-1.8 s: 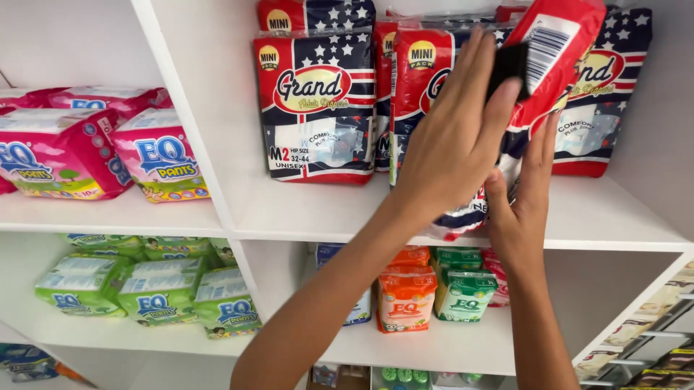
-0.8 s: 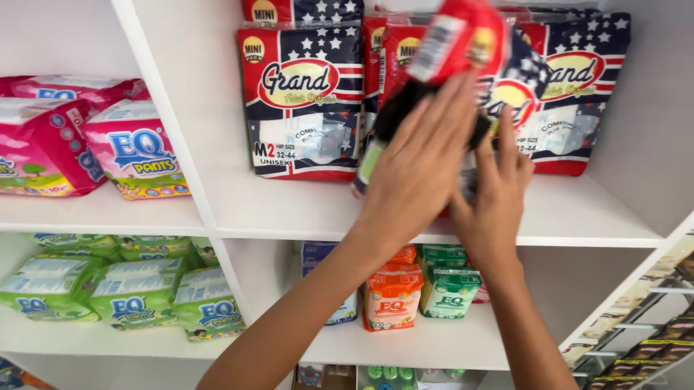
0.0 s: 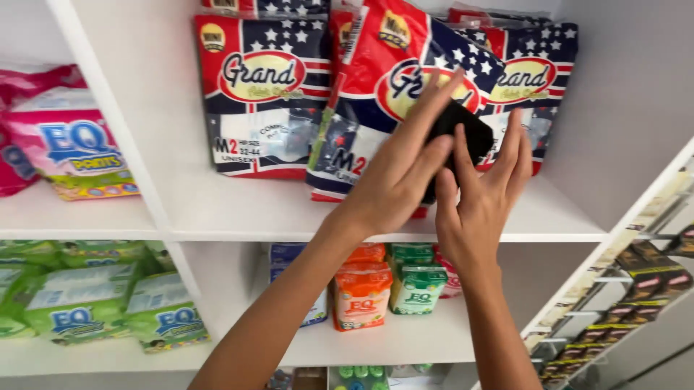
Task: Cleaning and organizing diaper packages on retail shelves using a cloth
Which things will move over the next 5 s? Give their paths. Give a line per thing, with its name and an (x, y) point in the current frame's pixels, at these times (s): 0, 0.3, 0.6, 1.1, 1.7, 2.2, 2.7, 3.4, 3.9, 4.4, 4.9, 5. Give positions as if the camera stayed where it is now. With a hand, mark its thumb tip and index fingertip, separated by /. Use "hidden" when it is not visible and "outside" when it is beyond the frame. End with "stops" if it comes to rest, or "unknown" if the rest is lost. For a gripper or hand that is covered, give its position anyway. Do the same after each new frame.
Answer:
black cloth: (461, 132) (413, 130) (444, 114) (424, 23) (384, 56) (435, 118) (400, 111) (423, 153) (359, 151) (405, 17) (422, 134) (407, 135)
red and navy Grand diaper pack: (401, 108) (393, 113) (381, 119) (376, 103) (375, 117) (370, 129) (327, 111) (356, 73) (333, 76) (332, 91) (339, 114) (320, 101)
left hand: (451, 139)/(463, 77) (344, 104)/(330, 51) (329, 117)/(316, 60) (330, 108)/(315, 52) (340, 108)/(319, 104) (317, 120)/(308, 118) (262, 101)/(280, 107) (272, 95)/(283, 91) (239, 97)/(264, 95) (224, 84)/(245, 89) (263, 98)/(273, 92) (244, 92)/(258, 89)
right hand: (449, 168)/(455, 126) (429, 112)/(427, 71) (374, 151)/(375, 102) (414, 7)/(416, 2) (381, 77)/(395, 22) (423, 134)/(443, 86) (391, 141)/(400, 91) (386, 168)/(444, 147) (323, 194)/(346, 150) (401, 30)/(365, 59) (425, 79)/(383, 72) (392, 148)/(345, 150)

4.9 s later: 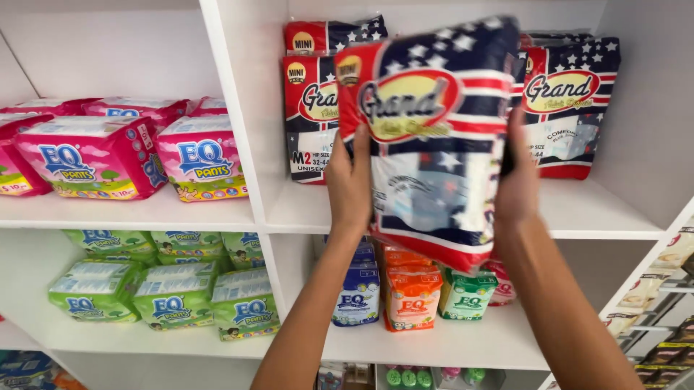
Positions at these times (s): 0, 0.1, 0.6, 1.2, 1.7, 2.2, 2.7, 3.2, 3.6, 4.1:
black cloth: (507, 157) (492, 157) (425, 159) (414, 200) (488, 205) (419, 258) (503, 192) (474, 196) (472, 206) (482, 215)
red and navy Grand diaper pack: (428, 141) (410, 130) (435, 197) (443, 154) (409, 157) (359, 121) (354, 128) (341, 142) (342, 132) (351, 142)
left hand: (367, 129)/(367, 123) (351, 125)/(353, 121) (386, 169)/(386, 171) (395, 154)/(393, 160) (343, 150)/(357, 141) (288, 119)/(299, 114) (305, 116)/(286, 97) (395, 164)/(398, 114) (399, 156)/(398, 106) (403, 136)/(399, 96)
right hand: (514, 110)/(468, 103) (477, 169)/(427, 170) (444, 164)/(433, 127) (408, 250)/(387, 219) (494, 172)/(484, 134) (426, 225)/(418, 203) (525, 194)/(519, 171) (493, 194)/(477, 176) (487, 200)/(472, 190) (500, 208)/(481, 196)

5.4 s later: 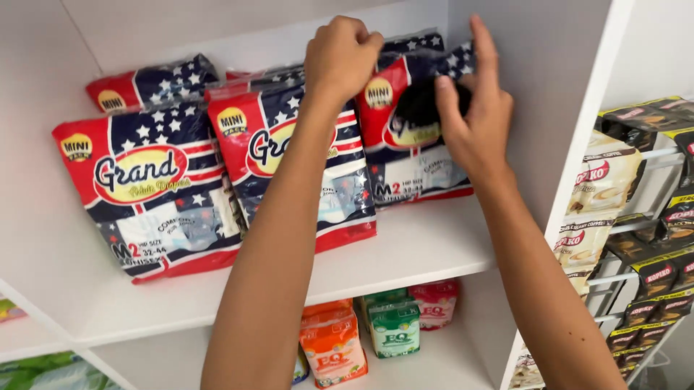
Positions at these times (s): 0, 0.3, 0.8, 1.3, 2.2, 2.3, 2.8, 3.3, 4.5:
black cloth: (426, 104) (431, 154) (445, 183) (431, 106) (346, 131) (315, 164) (259, 208) (232, 158) (263, 213)
red and navy Grand diaper pack: (421, 128) (434, 137) (452, 151) (443, 123) (322, 118) (299, 117) stops
red and navy Grand diaper pack: (410, 46) (410, 46) (423, 58) (407, 91) (372, 169) (370, 163) (378, 160) (373, 167) (366, 147)
left hand: (376, 37)/(368, 60) (383, 74)/(364, 5) (397, 29)/outside unknown
right hand: (448, 77)/(478, 19) (411, 142)/(445, 116) (429, 168)/(464, 136) (426, 84)/(449, 69) (359, 120)/(378, 122) (318, 195)/(315, 153) (265, 257)/(245, 201) (217, 223)/(219, 155) (239, 262)/(236, 204)

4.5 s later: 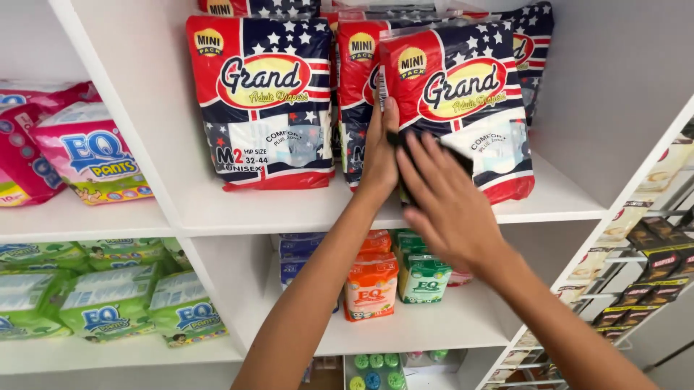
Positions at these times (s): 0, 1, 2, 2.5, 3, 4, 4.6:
black cloth: (439, 160) hidden (445, 42) (396, 43) (499, 31) (608, 99) (563, 147)
red and navy Grand diaper pack: (461, 114) (469, 128) (460, 132) (459, 125) (479, 125) (530, 94) (540, 80)
left hand: (385, 101)/(383, 76) (394, 110)/(386, 93) (395, 105)/(393, 90) (390, 107)/(391, 93) (407, 105)/(407, 98) (468, 70)/(457, 48) (567, 160)/(589, 108)
right hand: (408, 207)/(404, 150) (366, 91)/(363, 59) (458, 86)/(455, 44) (403, 83)/(382, 51) (529, 47)/(500, 5) (619, 118)/(638, 73) (578, 112)/(558, 98)

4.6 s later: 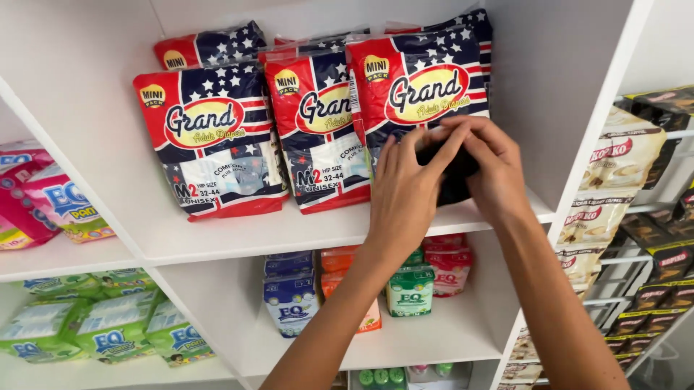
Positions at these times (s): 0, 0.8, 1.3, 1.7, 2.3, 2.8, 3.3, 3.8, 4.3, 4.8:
black cloth: (453, 168) (457, 114) (558, 130) (555, 59) (533, 110) (516, 150) (442, 141) (381, 68) (362, 80) (392, 158)
red and navy Grand diaper pack: (423, 108) (501, 125) (588, 114) (583, 120) (513, 119) (511, 116) (440, 117) (383, 141) (383, 134) (392, 126)
left hand: (460, 180)/(464, 131) (445, 117)/(466, 86) (570, 138)/(577, 91) (574, 56)/(555, 5) (553, 142)/(568, 84) (542, 172)/(591, 144) (479, 151)/(505, 104) (398, 76)/(377, 26) (368, 88)/(362, 39) (393, 168)/(401, 122)
right hand: (462, 135)/(442, 123) (547, 152)/(532, 119) (663, 165)/(595, 94) (597, 163)/(571, 125) (584, 132)/(553, 91) (597, 118)/(577, 107) (490, 104)/(469, 104) (391, 205)/(436, 138) (393, 202)/(435, 141) (396, 201)/(446, 145)

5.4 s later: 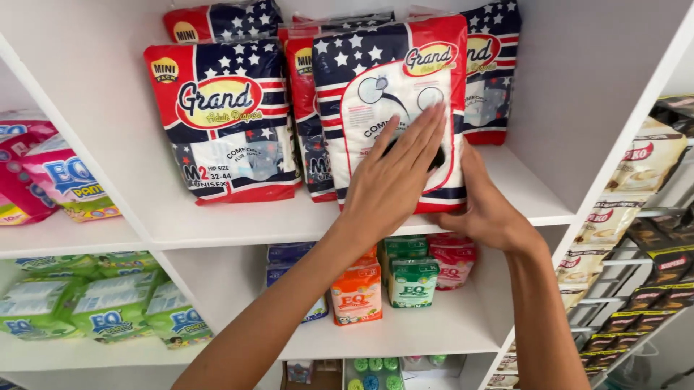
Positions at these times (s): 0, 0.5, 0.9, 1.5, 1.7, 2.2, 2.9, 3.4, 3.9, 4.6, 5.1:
black cloth: (432, 157) (381, 82) (334, 12) (404, 49) (419, 40) (459, 16) (408, 98) (374, 153) (460, 151) (406, 159) (427, 82)
left hand: (417, 163)/(450, 120) (366, 185)/(402, 156) (343, 18)/outside (390, 36)/outside (432, 57)/outside (430, 24)/outside (428, 117)/(475, 76) (351, 162)/(382, 118) (452, 156)/(465, 106) (407, 174)/(410, 124) (409, 102)/(423, 47)
right hand: (427, 215)/(446, 131) (429, 218)/(460, 133) (431, 211)/(444, 140) (422, 212)/(442, 143) (423, 214)/(449, 145) (430, 208)/(454, 134) (428, 208)/(492, 132) (429, 213)/(495, 135) (425, 215)/(471, 136) (428, 216)/(475, 136) (428, 217)/(477, 135)

